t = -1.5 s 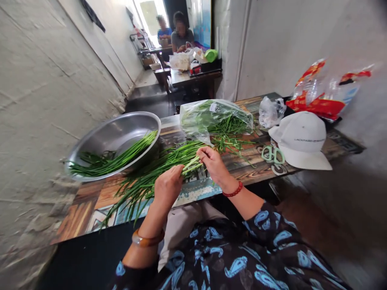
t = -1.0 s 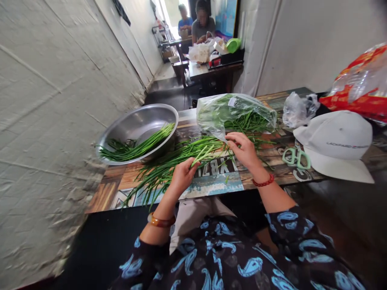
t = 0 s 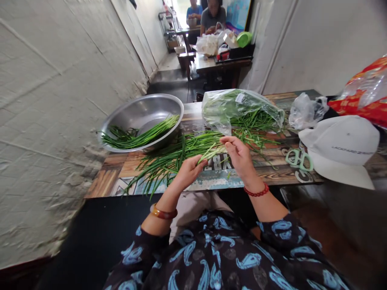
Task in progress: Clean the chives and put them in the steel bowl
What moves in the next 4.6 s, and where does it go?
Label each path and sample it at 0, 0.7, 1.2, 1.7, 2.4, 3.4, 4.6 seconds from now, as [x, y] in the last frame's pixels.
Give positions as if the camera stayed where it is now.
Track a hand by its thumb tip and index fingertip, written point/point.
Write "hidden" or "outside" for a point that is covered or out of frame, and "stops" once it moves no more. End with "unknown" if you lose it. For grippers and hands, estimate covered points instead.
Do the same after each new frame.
bunch of green chives: [177, 169] [147, 159] [163, 169] [172, 155] [176, 152] [177, 150] [170, 152]
left hand: [207, 160]/[205, 169] [160, 153]/[159, 151] [189, 150]/[189, 152] [208, 130]/[211, 132] [209, 135]/[208, 139] [207, 135]/[206, 141] [195, 127]/[195, 133]
right hand: [225, 144]/[221, 142] [232, 143]/[229, 146] [220, 146]/[219, 146] [216, 126]/[217, 129] [219, 125]/[221, 116] [213, 130]/[212, 130] [215, 136]/[216, 142]

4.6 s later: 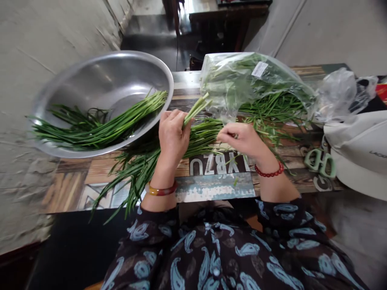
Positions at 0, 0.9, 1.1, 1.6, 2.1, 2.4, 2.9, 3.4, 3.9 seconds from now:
bunch of green chives: [154, 157] [158, 159] [158, 157] [160, 156] [163, 156] [158, 156] [157, 159] stops
left hand: [193, 118]/[192, 125] [213, 135]/[212, 138] [213, 134]/[213, 137] [209, 131]/[208, 140] [213, 132]/[211, 140] [196, 122]/[194, 123] [199, 124]/[200, 127] [215, 133]/[211, 139] [211, 128]/[207, 135]
right hand: [222, 132]/[223, 140] [220, 130]/[217, 133] [215, 131]/[214, 134] [238, 113]/[232, 119] [223, 121]/[222, 125] [219, 134]/[220, 140] [217, 138]/[216, 141] [220, 127]/[218, 130] [229, 119]/[227, 120]

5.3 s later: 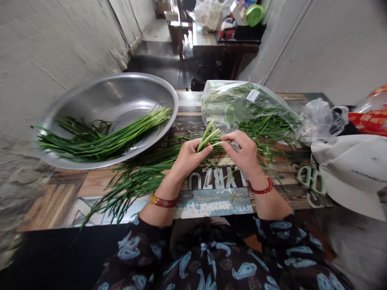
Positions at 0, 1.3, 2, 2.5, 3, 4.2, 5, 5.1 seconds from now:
bunch of green chives: [162, 173] [162, 173] [162, 172] [162, 172] [171, 170] outside [100, 137] [100, 137]
left hand: [215, 148]/[210, 153] [217, 150]/[213, 154] [220, 150]/[216, 156] [216, 146]/[212, 154] [217, 151]/[216, 154] [111, 84]/[108, 78] [196, 137]/[199, 136] [200, 146]/[203, 147]
right hand: [225, 140]/[224, 143] [220, 140]/[220, 143] [220, 142]/[220, 147] [242, 132]/[234, 142] [221, 147]/[216, 144] [235, 137]/[221, 140] [225, 138]/[219, 141] [230, 137]/[223, 136]

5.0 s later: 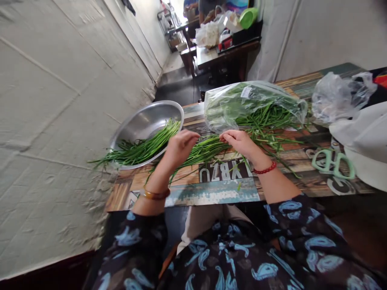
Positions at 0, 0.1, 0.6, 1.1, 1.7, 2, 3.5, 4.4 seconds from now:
small bunch of chive stalks: hidden hidden hidden [199, 143] [203, 132] [204, 161] [195, 164] [196, 161]
left hand: [195, 138]/[198, 138] [201, 145]/[204, 145] [202, 146]/[206, 145] [196, 143]/[201, 142] [190, 141]/[193, 139] [187, 138]/[193, 135] [210, 153]/[210, 158] [209, 151]/[213, 156]
right hand: [224, 136]/[220, 139] [230, 134]/[224, 135] [223, 142]/[220, 142] [222, 138]/[222, 139] [243, 119]/[244, 121] [227, 136]/[229, 136] [216, 138]/[217, 141] [214, 146]/[215, 150]

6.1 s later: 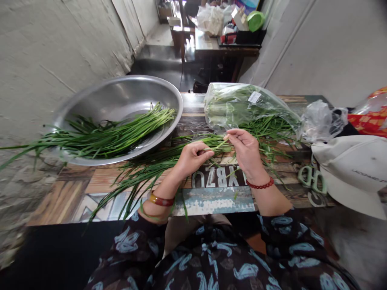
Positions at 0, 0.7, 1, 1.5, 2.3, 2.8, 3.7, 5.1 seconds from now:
small bunch of chive stalks: [189, 161] [182, 148] [180, 150] [162, 150] [180, 157] [181, 153] [177, 150] [186, 153]
left hand: [214, 152]/[209, 159] [185, 132]/[184, 136] [181, 132]/[182, 138] [151, 124]/[160, 132] [201, 143]/[203, 140] [200, 142]/[199, 147] [192, 139]/[194, 136] [208, 145]/[205, 152]
right hand: [228, 137]/[227, 133] [226, 138]/[222, 137] [213, 149]/[208, 147] [225, 138]/[223, 135] [230, 141]/[227, 140] [218, 144]/[212, 142] [232, 132]/[227, 132] [221, 138]/[216, 135]

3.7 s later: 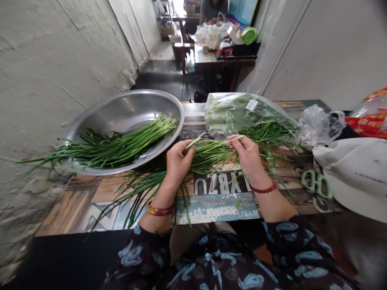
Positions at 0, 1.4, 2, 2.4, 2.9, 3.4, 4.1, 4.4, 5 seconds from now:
small bunch of chive stalks: [180, 158] [189, 161] [191, 161] [189, 161] [191, 163] [190, 165] [191, 167] [192, 167] [183, 164]
left hand: [195, 147]/[197, 145] [210, 153]/[207, 159] [210, 155]/[205, 161] [208, 152]/[206, 160] [210, 154]/[212, 158] [212, 157]/[212, 161] [211, 158]/[210, 160] [208, 156]/[208, 160] [201, 149]/[201, 155]
right hand: [232, 140]/[228, 139] [223, 146]/[218, 143] [226, 144]/[225, 148] [240, 143]/[234, 140] [218, 152]/[218, 157] [217, 152]/[215, 156] [213, 157]/[213, 157] [215, 158]/[215, 158] [249, 137]/[248, 129]

